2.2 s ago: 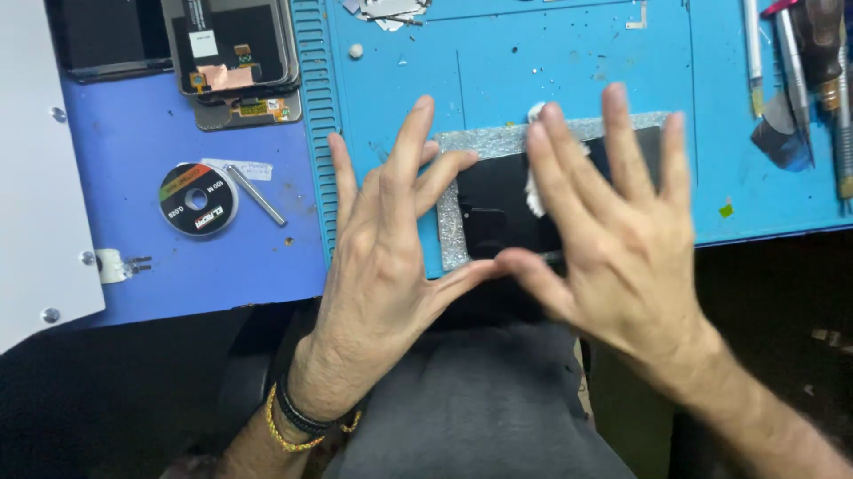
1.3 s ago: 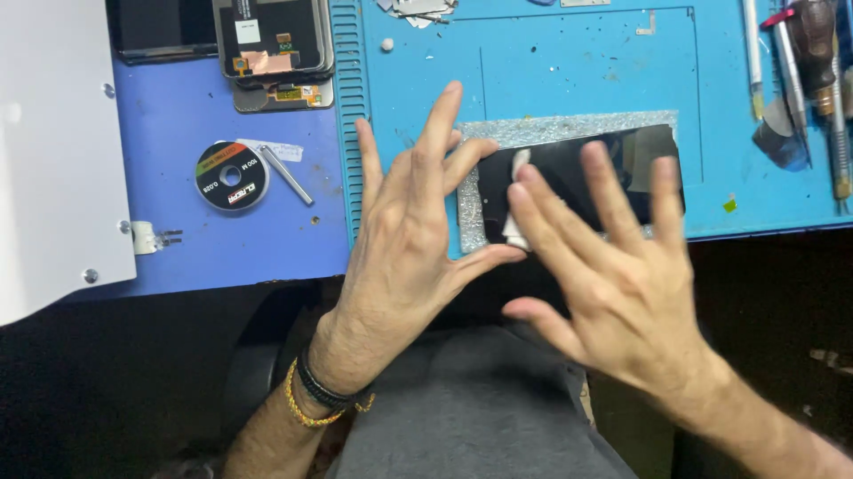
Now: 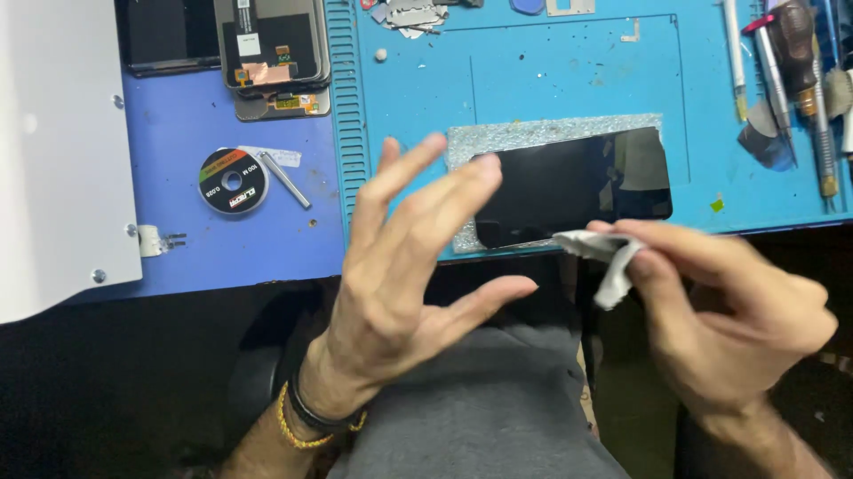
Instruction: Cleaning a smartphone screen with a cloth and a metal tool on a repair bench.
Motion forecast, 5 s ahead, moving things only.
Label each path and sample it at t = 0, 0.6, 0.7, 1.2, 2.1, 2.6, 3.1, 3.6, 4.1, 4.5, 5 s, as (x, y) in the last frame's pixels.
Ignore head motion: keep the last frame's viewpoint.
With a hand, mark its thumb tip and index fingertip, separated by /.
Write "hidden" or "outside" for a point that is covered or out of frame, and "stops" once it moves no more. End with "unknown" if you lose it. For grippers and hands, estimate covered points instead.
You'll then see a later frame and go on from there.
white cleaning cloth: (606, 259) (604, 254) (610, 243) (585, 269) (571, 187) (524, 153) (511, 170) (511, 156) (506, 150) (495, 200) (692, 180)
left hand: (537, 283)/(492, 186) (578, 232)/(593, 223) (567, 217)/(583, 213) (605, 231)/(576, 279) (517, 255)/(462, 116) (517, 256)/(446, 119) (516, 260)/(431, 112) (515, 261)/(444, 116) (516, 256)/(448, 119) (514, 249)/(467, 128) (527, 257)/(464, 104)
right hand: (635, 235)/(629, 224) (651, 208)/(631, 240) (671, 204)/(643, 239) (630, 291)/(555, 204) (549, 303)/(559, 189) (505, 272)/(529, 144) (498, 281)/(510, 170) (486, 278)/(508, 165) (477, 268)/(497, 162) (469, 295)/(485, 183) (622, 282)/(658, 172)

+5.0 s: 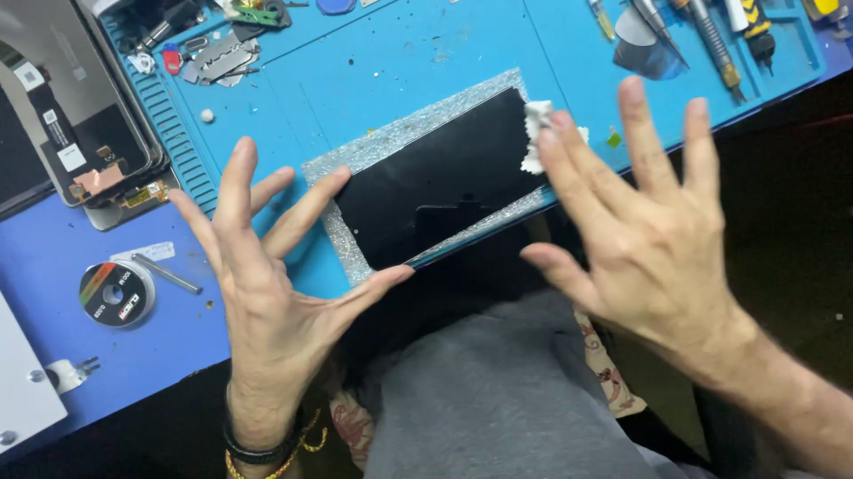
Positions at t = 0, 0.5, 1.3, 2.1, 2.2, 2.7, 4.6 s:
white cleaning cloth: (546, 138) (438, 189) (414, 237) (455, 261) (431, 258) (597, 111) (460, 291)
left hand: (415, 273)/(254, 157) (413, 272)/(248, 154) (332, 231)/(337, 194) (415, 250)/(410, 241) (391, 245)/(381, 245) (565, 118)/outside (457, 284)/(460, 224)
right hand: (506, 274)/(520, 136) (427, 310)/(429, 187) (423, 244)/(398, 150) outside outside outside (552, 238)/(506, 80)

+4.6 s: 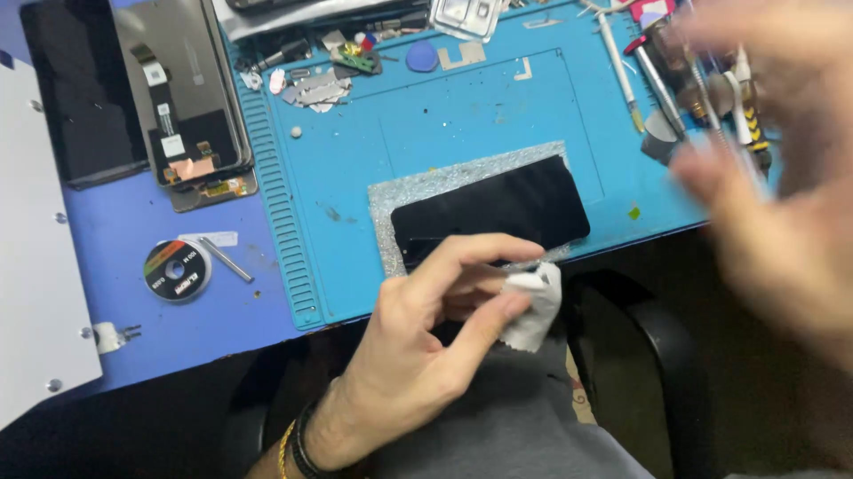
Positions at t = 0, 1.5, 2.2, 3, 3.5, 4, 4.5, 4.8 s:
white cleaning cloth: (530, 306) (524, 188) (494, 179) (448, 197) (477, 187) (462, 221) (476, 221) (523, 216)
left hand: (528, 300)/(539, 251) (465, 281)/(367, 185) (451, 292)/(338, 175) (461, 297)/(345, 174) (462, 294)/(345, 178) (467, 288)/(364, 178) (465, 302)/(373, 181) (464, 309)/(371, 180)
right hand: (615, 274)/(594, 148) (488, 283)/(499, 184) (450, 262)/(459, 178) (441, 271)/(434, 192) (450, 257)/(444, 187) (464, 296)/(453, 216) (447, 314)/(450, 217) (485, 303)/(490, 209)

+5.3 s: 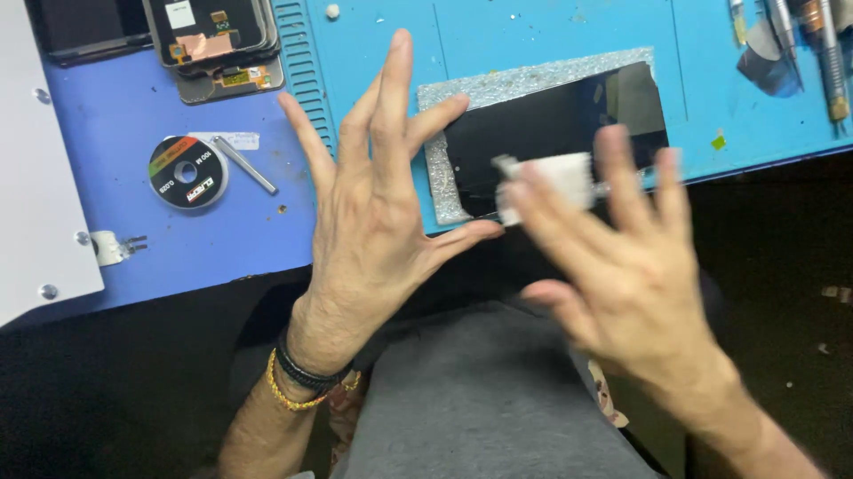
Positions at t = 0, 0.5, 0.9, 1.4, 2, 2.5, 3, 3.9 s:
white cleaning cloth: (546, 186) (626, 145) (566, 155) (640, 114) (690, 79) (509, 138) (664, 107) (824, 149)
left hand: (515, 235)/(409, 68) (523, 234)/(415, 68) (527, 213)/(419, 53) (529, 216)/(426, 51) (528, 209)/(423, 41) (520, 209)/(411, 60) (532, 219)/(424, 62) (524, 219)/(524, 75)
right hand: (532, 297)/(530, 182) (543, 254)/(568, 148) (506, 272)/(535, 156) (578, 207)/(595, 97) (598, 183)/(624, 76) (466, 250)/(482, 134) (588, 205)/(612, 109) outside/(842, 119)

